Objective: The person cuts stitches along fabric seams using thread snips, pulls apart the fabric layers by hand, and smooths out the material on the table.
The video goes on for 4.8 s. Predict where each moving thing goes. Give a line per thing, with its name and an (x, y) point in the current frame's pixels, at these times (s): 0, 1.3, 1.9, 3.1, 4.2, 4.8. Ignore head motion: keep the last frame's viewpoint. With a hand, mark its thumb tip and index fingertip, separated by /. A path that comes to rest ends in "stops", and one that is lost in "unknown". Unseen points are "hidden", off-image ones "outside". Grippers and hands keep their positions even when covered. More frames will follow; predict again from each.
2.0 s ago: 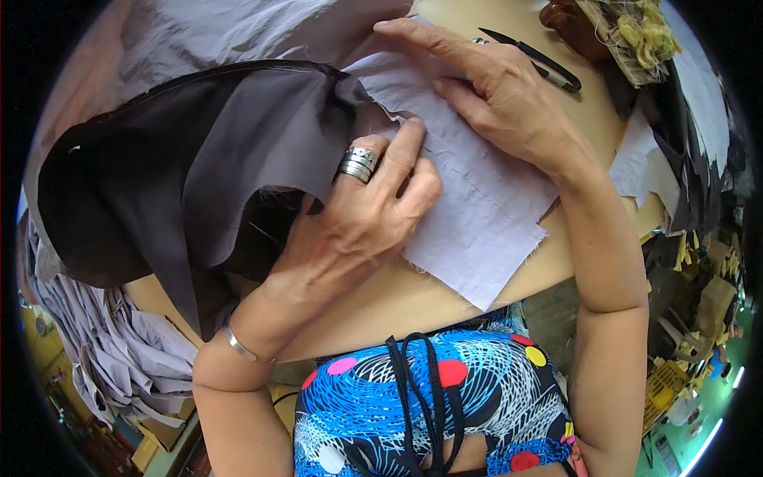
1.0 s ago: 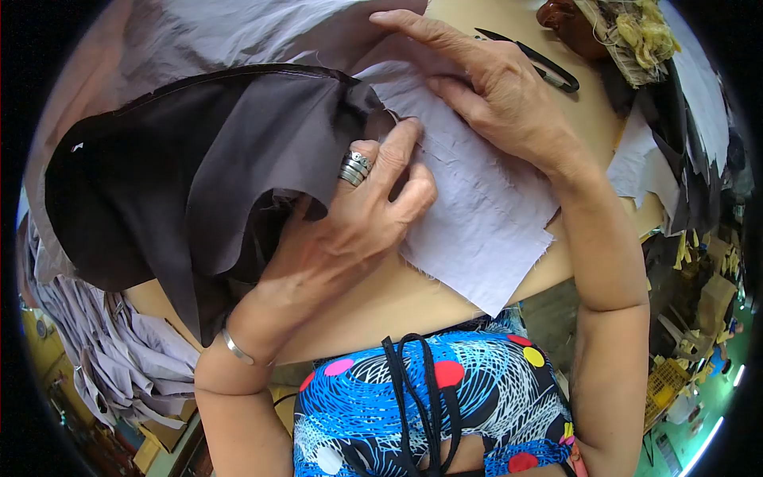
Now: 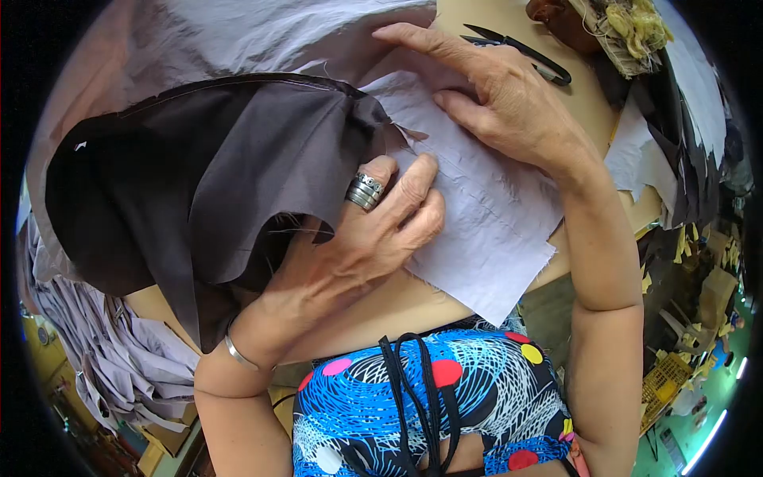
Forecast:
dark brown and lavender sewn fabric piece: (331, 145) (316, 141) (297, 136) (297, 141) (310, 140) (317, 138)
left hand: (395, 224)/(420, 201) (367, 204)/(403, 180) (292, 186)/(284, 109) (248, 113)/(240, 102) (368, 208)/(395, 185) (381, 204)/(388, 194)
right hand: (448, 95)/(382, 34) (436, 92)/(382, 42) (430, 87)/(398, 23) (423, 125)/(371, 56) (432, 90)/(382, 13) (441, 93)/(378, 21)

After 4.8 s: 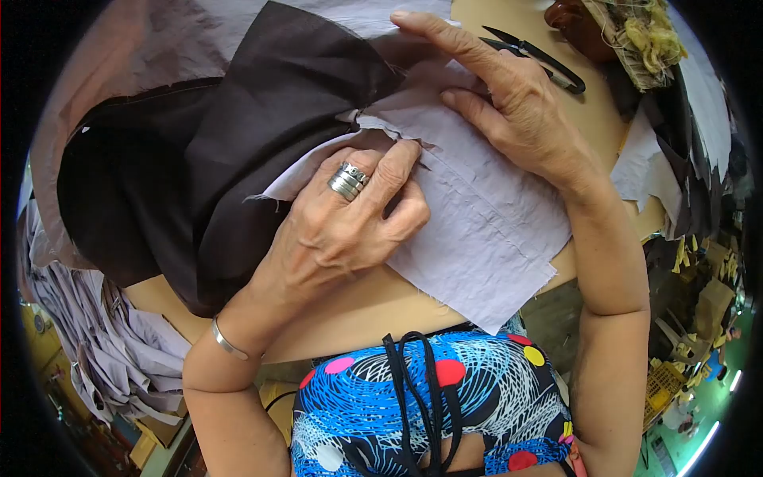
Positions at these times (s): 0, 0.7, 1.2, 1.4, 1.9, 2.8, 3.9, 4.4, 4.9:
dark brown and lavender sewn fabric piece: (328, 134) (336, 134) (333, 133) (332, 135) (326, 135) (327, 135) (318, 138) (315, 142) (311, 145)
left hand: (390, 203)/(397, 194) (396, 202)/(407, 192) (394, 203)/(409, 197) (398, 204)/(418, 191) (378, 205)/(390, 190) (397, 208)/(414, 197) (326, 189)/(336, 142) (272, 190)/(293, 171) (286, 202)/(274, 127)
right hand: (455, 94)/(397, 17) (461, 89)/(405, 13) (453, 85)/(398, 14) (452, 93)/(397, 21) (436, 85)/(374, 2) (433, 76)/(368, 7) (436, 161)/(401, 135) (444, 164)/(406, 139) (437, 161)/(401, 139)

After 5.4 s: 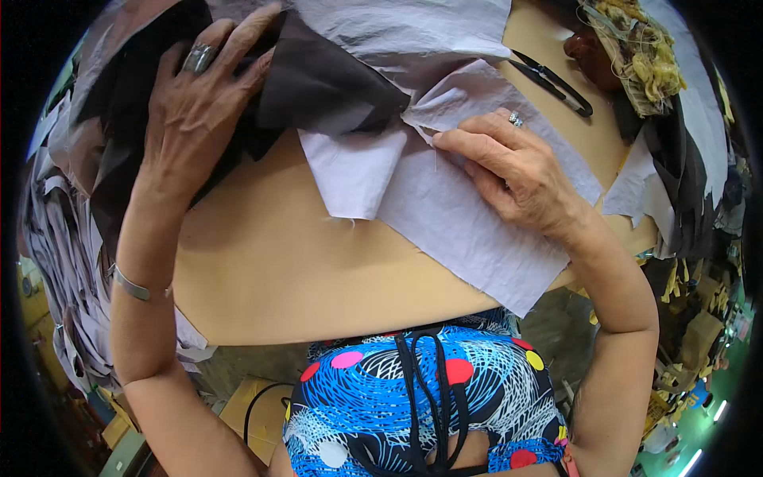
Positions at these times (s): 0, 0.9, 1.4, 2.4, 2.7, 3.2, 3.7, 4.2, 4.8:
left hand: (231, 80)/(270, 49) (311, 128)/(304, 104) (272, 76)/(281, 54) (385, 111)/(378, 95) (384, 120)/(363, 112) (367, 124)/(351, 102) (341, 108)/(352, 90) (339, 111)/(343, 93) (374, 102)/(372, 96)
right hand: (466, 165)/(443, 143) (468, 163)/(447, 143) (474, 161)/(456, 134) (470, 158)/(446, 131) (454, 157)/(441, 126) (448, 187)/(431, 138) (446, 185)/(433, 125) (428, 180)/(424, 111) (554, 80)/(550, 58)

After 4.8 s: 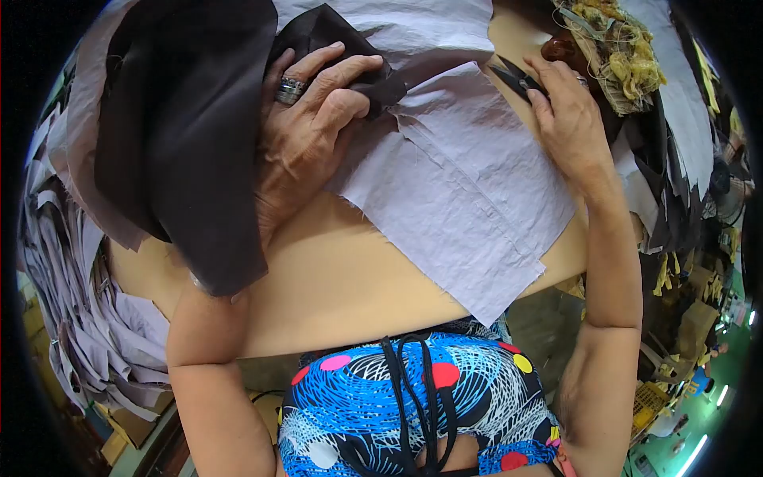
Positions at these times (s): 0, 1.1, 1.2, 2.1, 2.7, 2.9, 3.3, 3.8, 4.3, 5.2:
dark brown and lavender sewn fabric piece: (348, 119) (345, 126) (345, 127) (345, 125) (355, 123) (358, 126) (367, 115) (364, 123) (353, 132) (351, 129)
black thread snips: (525, 82) (430, 111) (429, 111) (428, 110) (520, 85) (524, 95) stops
left hand: (356, 116)/(353, 111) (404, 138)/(359, 103) (402, 139)/(365, 89) (402, 137)/(360, 102) (360, 111)/(363, 105) (375, 169)/(414, 149) (329, 99)/(351, 67) (397, 123)/(383, 113) (380, 121)/(376, 117) (379, 121)/(378, 116)
right hand: (532, 86)/(528, 63) (453, 135)/(427, 93) (450, 137)/(424, 97) (452, 129)/(427, 97) (514, 86)/(517, 57) (433, 105)/(427, 97) (418, 110)/(414, 94) (409, 104)/(409, 96) (401, 106)/(399, 96) (407, 101)/(407, 92)

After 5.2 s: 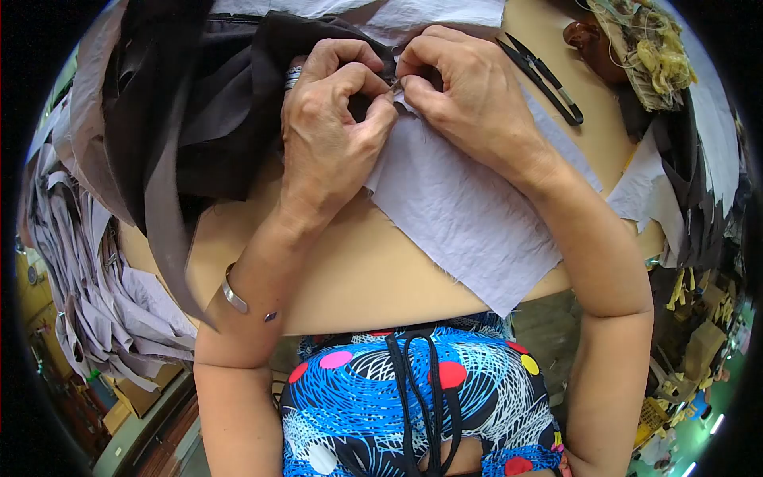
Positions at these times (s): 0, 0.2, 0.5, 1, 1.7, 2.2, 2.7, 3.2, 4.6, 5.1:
left hand: (382, 99)/(380, 93) (382, 97)/(381, 92) (386, 99)/(379, 96) (383, 95)/(379, 89) (365, 90)/(349, 54) (342, 94)/(347, 51) (344, 92)/(341, 55) (343, 91)/(342, 55) (389, 41)/(378, 32) (386, 54)/(378, 32)
right hand: (414, 79)/(414, 70) (408, 82)/(405, 70) (415, 71)/(415, 61) (410, 73)/(407, 62) (450, 127)/(431, 102) (451, 138)/(433, 111) (434, 155)/(420, 108) (410, 158)/(402, 93) (404, 154)/(399, 92) (403, 155)/(400, 93)

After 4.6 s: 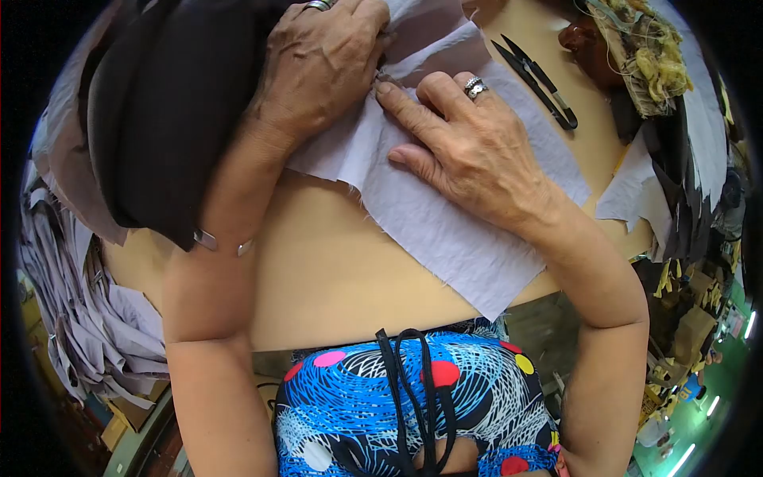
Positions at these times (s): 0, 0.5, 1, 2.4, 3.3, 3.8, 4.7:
dark brown and lavender sewn fabric piece: (340, 98) (337, 102) (328, 107) (330, 96) (329, 100) (311, 116) (306, 124)
black thread snips: (538, 82) (538, 82) (538, 82) (538, 82) (523, 71) (541, 88) (390, 52)
left hand: (379, 41)/(368, 32) (376, 55)/(368, 31) (359, 40)/(349, 34) (378, 27)/(364, 25) (341, 131)/(366, 99) (343, 131)/(355, 97) (349, 118)/(349, 76)
right hand: (395, 159)/(390, 95) (394, 161)/(392, 96) (404, 160)/(410, 111) (381, 147)/(391, 102) (509, 129)/(511, 101) (540, 101)/(508, 53) (379, 83)/(360, 42)

